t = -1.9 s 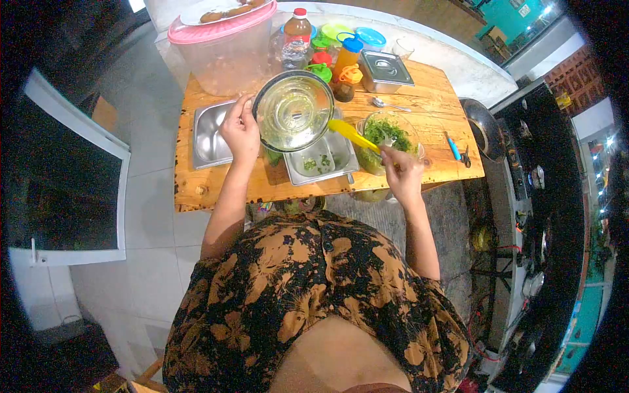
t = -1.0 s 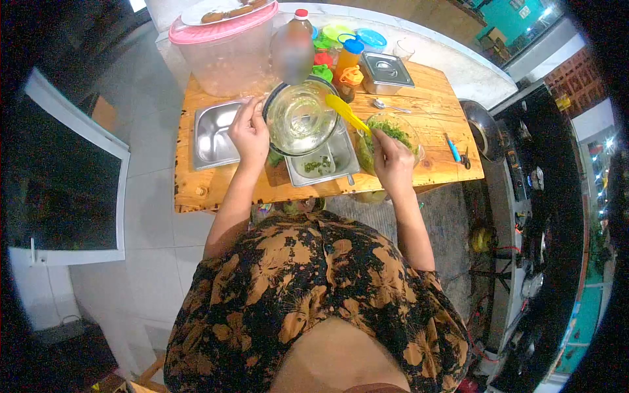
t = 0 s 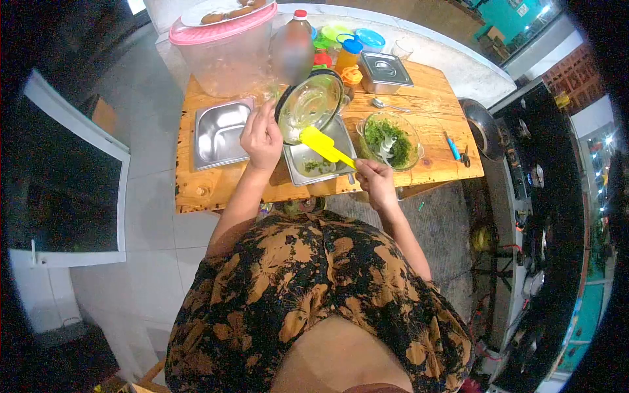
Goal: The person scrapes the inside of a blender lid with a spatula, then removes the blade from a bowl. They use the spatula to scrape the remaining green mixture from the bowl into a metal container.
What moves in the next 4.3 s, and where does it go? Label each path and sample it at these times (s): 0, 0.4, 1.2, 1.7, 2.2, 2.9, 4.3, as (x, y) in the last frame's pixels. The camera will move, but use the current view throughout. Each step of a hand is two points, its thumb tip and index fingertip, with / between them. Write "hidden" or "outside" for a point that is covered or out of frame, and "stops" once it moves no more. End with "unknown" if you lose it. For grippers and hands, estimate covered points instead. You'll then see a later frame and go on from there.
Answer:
clear round blender lid with black rim: (310, 106) (288, 101) (288, 107) (297, 108) (305, 105) (303, 106) (317, 122)
yellow spatula: (332, 152) (338, 163) (338, 140) (338, 141) (327, 151) (329, 142) (344, 128)
left hand: (268, 110)/(272, 96) (243, 99)/(243, 91) (239, 102)/(238, 93) (247, 100)/(250, 93) (256, 96)/(258, 89) (251, 101)/(254, 91) (285, 105)/(296, 92)
right hand: (358, 160)/(352, 161) (363, 174)/(361, 167) (361, 162)/(355, 144) (369, 158)/(365, 145) (362, 166)/(357, 155) (363, 159)/(359, 148) (384, 148)/(371, 135)

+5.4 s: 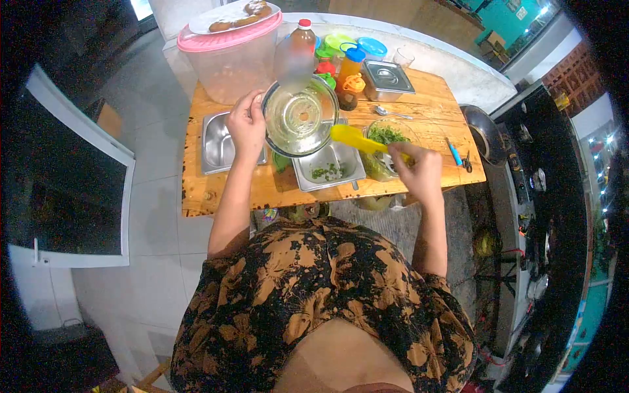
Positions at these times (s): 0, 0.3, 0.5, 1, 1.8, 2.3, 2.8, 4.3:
clear round blender lid with black rim: (300, 115) (310, 122) (320, 121) (319, 129) (292, 109) (305, 104) (348, 112) (435, 147)
yellow spatula: (367, 143) (355, 121) (352, 124) (339, 115) (352, 150) (371, 153) (376, 116) (486, 197)
left hand: (258, 96)/(261, 89) (271, 101)/(273, 92) (287, 114)/(294, 100) (293, 112)/(296, 99) (247, 90)/(249, 84) (251, 84)/(256, 81) (287, 88)/(287, 83) (421, 117)/(421, 122)
right hand: (390, 149)/(391, 148) (377, 130)/(379, 133) (368, 131)/(372, 136) (359, 132)/(358, 130) (384, 170)/(379, 154) (397, 171)/(395, 159) (406, 146)/(398, 128) (491, 215)/(487, 211)

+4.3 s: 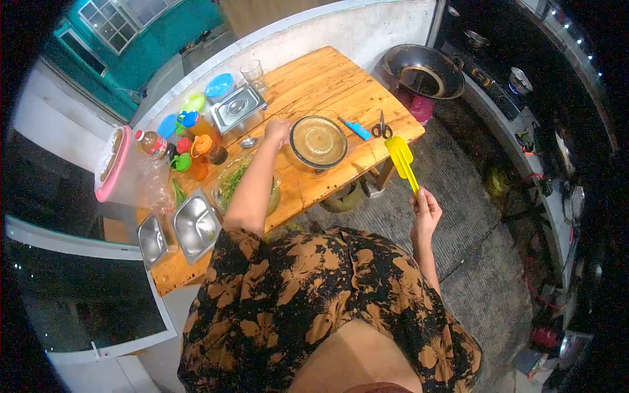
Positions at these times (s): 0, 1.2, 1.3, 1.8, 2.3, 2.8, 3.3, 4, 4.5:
yellow spatula: (405, 167) (247, 174) (248, 176) (276, 171) (276, 171) (250, 186) (249, 171) (256, 182) (275, 161)
chopper blade with white shaft: hidden (234, 196) (234, 196) (252, 194) (247, 193) (231, 193) (231, 198) (224, 187) (220, 179)
left hand: (290, 119)/(294, 124) (209, 203)/(205, 195) (215, 203)/(212, 196) (248, 190)/(248, 182) (245, 187)/(243, 181) (229, 193)/(226, 186) (229, 199)/(229, 193) (222, 187)/(219, 183) (216, 177)/(210, 173)
right hand: (421, 188)/(417, 183) (264, 183)/(264, 175) (264, 185)/(266, 177) (297, 188)/(301, 177) (300, 188)/(300, 179) (278, 194)/(275, 186) (282, 184)/(272, 172) (282, 200)/(277, 188) (299, 183)/(297, 172)

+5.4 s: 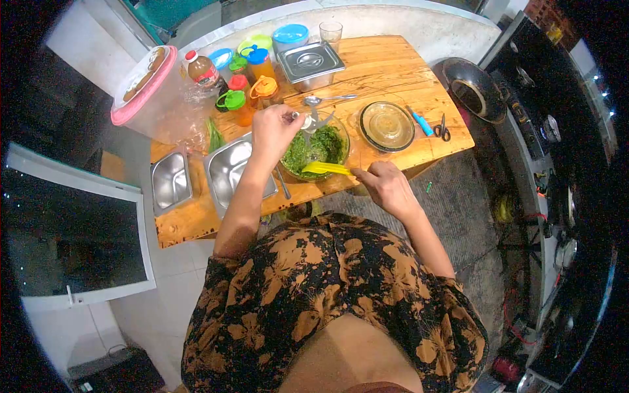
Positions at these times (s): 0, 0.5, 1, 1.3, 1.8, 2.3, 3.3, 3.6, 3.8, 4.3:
yellow spatula: (332, 169) (324, 155) (348, 149) (354, 138) (335, 143) (349, 141) (480, 192) (482, 201) (480, 193) (470, 185)
chopper blade with white shaft: (307, 123) (311, 121) (304, 116) (296, 111) (307, 113) (299, 109) (392, 118) (390, 117) (390, 119) (398, 121)
left hand: (305, 113)/(293, 113) (313, 112)/(298, 116) (303, 104)/(287, 107) (286, 100)/(276, 101) (303, 110)/(291, 107) (289, 105)/(281, 102) (399, 110)/(397, 104) (398, 111)/(393, 104) (400, 112)/(396, 104) (400, 114)/(399, 111)
right hand: (369, 180)/(356, 167) (358, 171)/(345, 156) (379, 166)/(369, 151) (381, 150)/(378, 141) (370, 159)/(362, 145) (378, 158)/(371, 145) (492, 218)/(493, 211) (493, 226)/(494, 218) (494, 219)/(494, 212) (488, 208)/(488, 200)

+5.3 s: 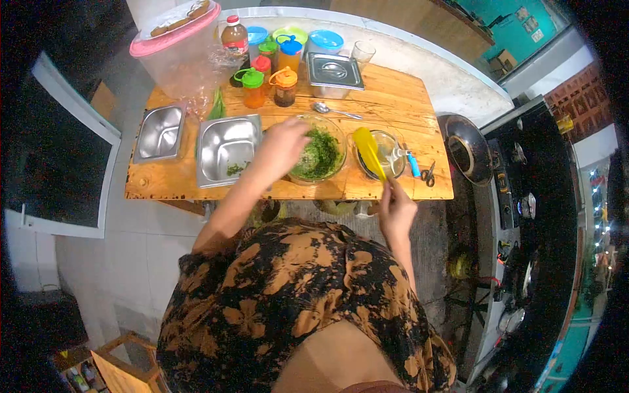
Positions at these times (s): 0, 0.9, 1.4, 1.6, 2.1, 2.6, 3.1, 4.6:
yellow spatula: (371, 156) (331, 140) (325, 134) (323, 134) (313, 130) (305, 137) (325, 162) (320, 130)
left hand: (307, 138)/(309, 126) (229, 136)/(232, 124) (215, 145)/(216, 133) (213, 152)/(213, 139) (216, 168)/(214, 156) (221, 185)/(216, 172) (236, 183)/(234, 171) (202, 168)/(202, 158)
right hand: (387, 183)/(390, 176) (341, 160)/(345, 150) (341, 153)/(341, 144) (343, 153)/(341, 140) (344, 137)/(334, 125) (334, 131)/(326, 126) (358, 151)/(347, 147) (355, 136)/(342, 125)

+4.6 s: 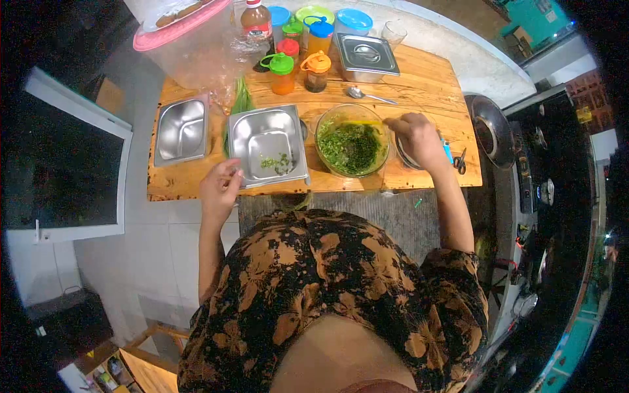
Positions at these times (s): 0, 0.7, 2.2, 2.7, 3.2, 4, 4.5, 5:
yellow spatula: (366, 123) (366, 135) (380, 147) (370, 134) (358, 147) (380, 154) (363, 156) (368, 162)
left hand: (239, 170)/(237, 158) (243, 169)/(242, 158) (250, 163)/(251, 151) (249, 155)/(251, 143) (251, 153)/(255, 141) (254, 158)/(259, 146) stops
right hand: (402, 131)/(389, 119) (396, 142)/(385, 133) (404, 149)/(402, 147) (390, 135)/(391, 133) (380, 145)/(380, 144) (405, 143)/(406, 142) (390, 150)/(386, 145) (393, 157)/(390, 152)

